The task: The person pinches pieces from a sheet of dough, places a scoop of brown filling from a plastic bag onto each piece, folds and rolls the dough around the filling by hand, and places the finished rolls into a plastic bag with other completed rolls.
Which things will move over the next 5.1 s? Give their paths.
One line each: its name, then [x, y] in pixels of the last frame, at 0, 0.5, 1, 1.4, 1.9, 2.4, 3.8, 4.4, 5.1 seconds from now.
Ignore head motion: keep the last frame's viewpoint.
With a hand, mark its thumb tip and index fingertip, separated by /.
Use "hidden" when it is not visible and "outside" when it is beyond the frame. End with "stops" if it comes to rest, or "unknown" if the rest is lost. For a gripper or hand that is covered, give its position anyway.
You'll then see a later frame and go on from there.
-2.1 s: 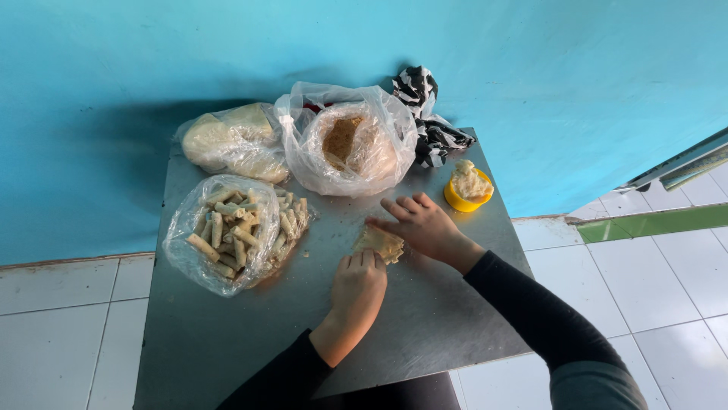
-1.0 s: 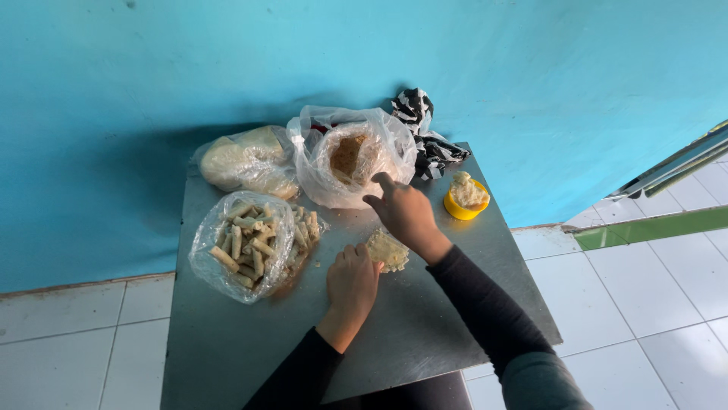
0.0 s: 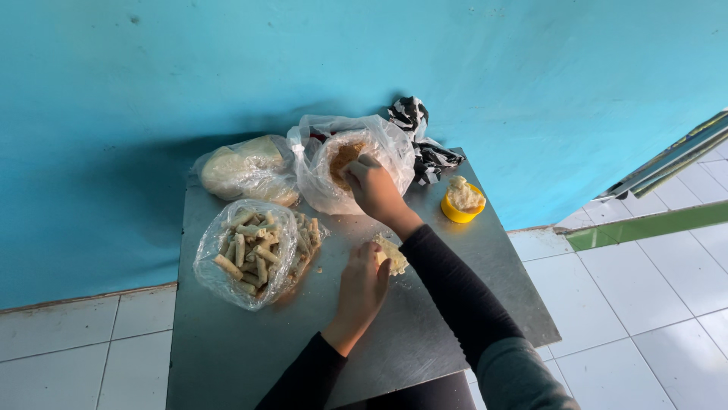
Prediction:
thin dough wrapper (roll): [391, 256] [387, 256] [387, 255] [386, 255] [383, 255] [385, 256] [384, 256] [380, 253] [375, 251]
small clear plastic spoon: hidden [357, 170] [357, 168] [401, 243] [392, 259] [404, 260] hidden hidden hidden
left hand: [389, 261]/[378, 247] [382, 263]/[367, 246] [380, 260]/[369, 244] [372, 259]/[363, 246] [363, 258]/[357, 245] [367, 255]/[362, 245] [384, 276]/[382, 273] [384, 268]/[376, 271] [380, 262]/[374, 261]
right hand: [345, 177]/[345, 172] [358, 160]/[356, 165] [391, 161]/[379, 164] [432, 226]/[419, 231] [421, 256]/[410, 258] [436, 272]/[427, 269] [401, 268]/[403, 256] [385, 272]/[386, 264] [386, 262]/[387, 256]

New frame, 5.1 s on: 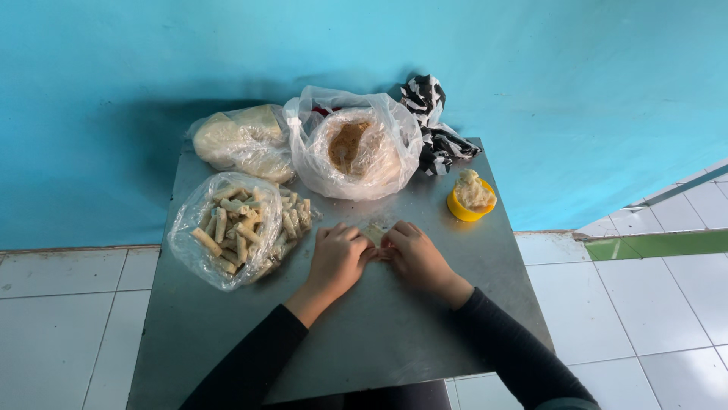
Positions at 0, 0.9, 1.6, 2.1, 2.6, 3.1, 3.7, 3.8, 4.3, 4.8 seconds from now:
left hand: [377, 251]/[372, 248] [370, 242]/[365, 239] [369, 251]/[365, 246] [365, 232]/[359, 227] [275, 211]/[267, 212] [288, 211]/[285, 207] [376, 249]/[360, 243] [375, 248]/[366, 244] [373, 238]/[368, 232] [371, 237]/[365, 227]
right hand: [383, 251]/[386, 245] [383, 240]/[385, 234] [382, 252]/[380, 245] [377, 230]/[387, 222] [401, 220]/[404, 214] [391, 205]/[387, 193] [345, 159]/[343, 155] [347, 142]/[350, 137] [370, 137]/[366, 143] [386, 138]/[377, 142]

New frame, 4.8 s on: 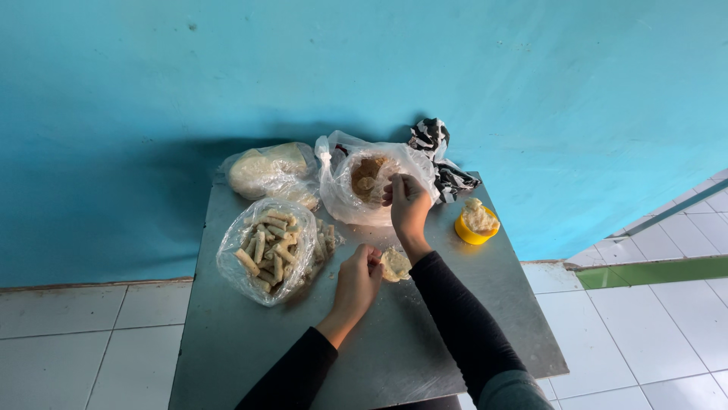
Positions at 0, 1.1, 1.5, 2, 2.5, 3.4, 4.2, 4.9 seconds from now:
small clear plastic spoon: [374, 183] [396, 273] [417, 247] [401, 235] hidden hidden hidden hidden
left hand: [382, 264]/[376, 253] [376, 265]/[371, 254] [376, 264]/[377, 256] [387, 271]/[383, 269] [383, 281]/[384, 275] [378, 276]/[384, 273] [381, 262]/[376, 259] [383, 263]/[376, 257]
right hand: [395, 171]/[387, 175] [412, 294]/[409, 283] [440, 266]/[435, 258] [406, 249]/[410, 236] [407, 269]/[411, 263] [397, 273]/[398, 261] [387, 262]/[388, 257] [388, 269]/[392, 259]

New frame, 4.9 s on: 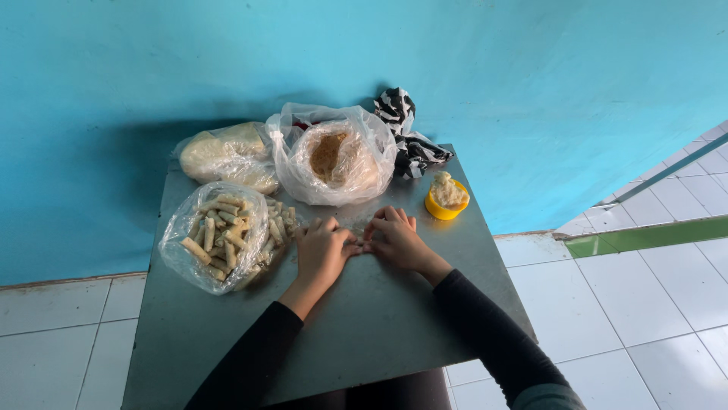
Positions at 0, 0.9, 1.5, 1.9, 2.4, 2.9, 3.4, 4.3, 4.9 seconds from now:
thin dough wrapper (roll): [361, 243] [355, 232] [356, 221] [285, 207] hidden hidden hidden hidden hidden
clear plastic bag of dough wrappers: [226, 156] [226, 156] [226, 156] [226, 156] [226, 156] [224, 155] [233, 161] [193, 152] [226, 159]
left hand: [359, 245]/[351, 238] [345, 226]/[343, 224] [348, 220]/[349, 213] [279, 229]/[272, 224] [177, 181]/[173, 169] [243, 174]/[199, 145] [232, 167]/[228, 165] [262, 157]/[266, 148] [228, 178]/[260, 131]
right hand: [365, 250]/[369, 239] [366, 238]/[360, 227] [377, 231]/[356, 211] [399, 205]/[386, 187] [289, 195]/[273, 185] [255, 170]/[260, 158] [247, 134]/[252, 104] [259, 176]/[262, 171] [301, 185]/[309, 155]

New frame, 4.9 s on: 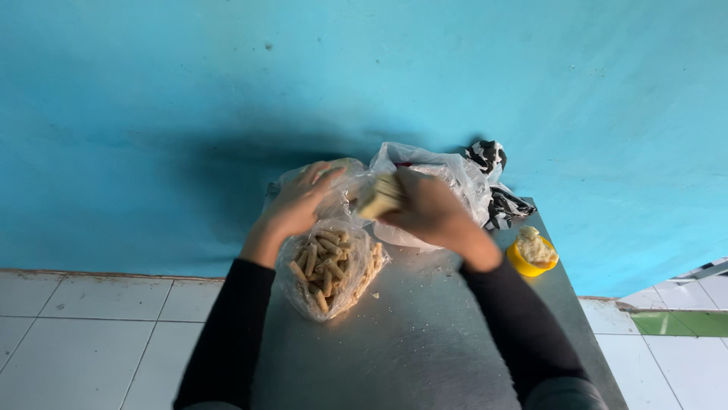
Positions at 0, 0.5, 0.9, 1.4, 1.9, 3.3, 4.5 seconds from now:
thick stack of dough wrappers: [381, 197] [500, 257] [491, 276] [413, 362] [486, 293] [401, 360] [435, 334]
left hand: [310, 202]/[348, 163] [354, 186]/[353, 182] [363, 205]/[362, 201] [389, 186]/[385, 175] [402, 226]/[399, 208] [339, 330]/[390, 325] [397, 351]/[387, 322]
right hand: [384, 219]/[394, 192] [497, 280]/[506, 253] [485, 298]/[495, 265] [428, 381]/[411, 340] [489, 287]/[505, 286] [411, 343]/[405, 315] [453, 330]/[458, 307]

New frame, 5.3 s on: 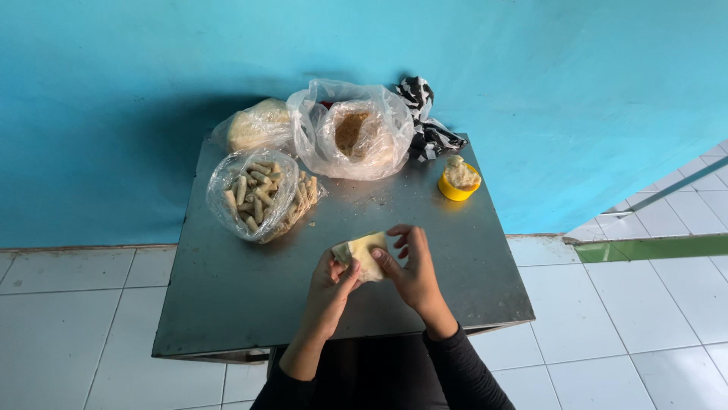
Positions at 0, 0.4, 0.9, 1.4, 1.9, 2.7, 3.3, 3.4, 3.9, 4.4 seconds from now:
thick stack of dough wrappers: [362, 256] [324, 245] [314, 246] [263, 280] stops
thin stack of dough wrappers: hidden hidden [333, 238] [368, 219] [356, 224] [379, 203] [351, 254] [361, 225] [373, 205] [371, 206]
left hand: [355, 261]/[354, 247] [318, 254]/[317, 248] [322, 263]/[309, 254] [254, 268]/[234, 254] [320, 181]/[361, 174] [339, 193]/[384, 187] [316, 204]/[367, 195] [321, 197]/[373, 187] [326, 196]/[379, 190] [320, 192]/[370, 182]
right hand: [378, 251]/[391, 234] [345, 255]/[338, 233] [339, 246]/[335, 237] [376, 211]/[367, 194] [358, 236]/[354, 223] [379, 208]/[377, 196] [360, 244]/[355, 233] [369, 217]/[369, 211] [371, 219]/[376, 210] [381, 209]/[383, 205]

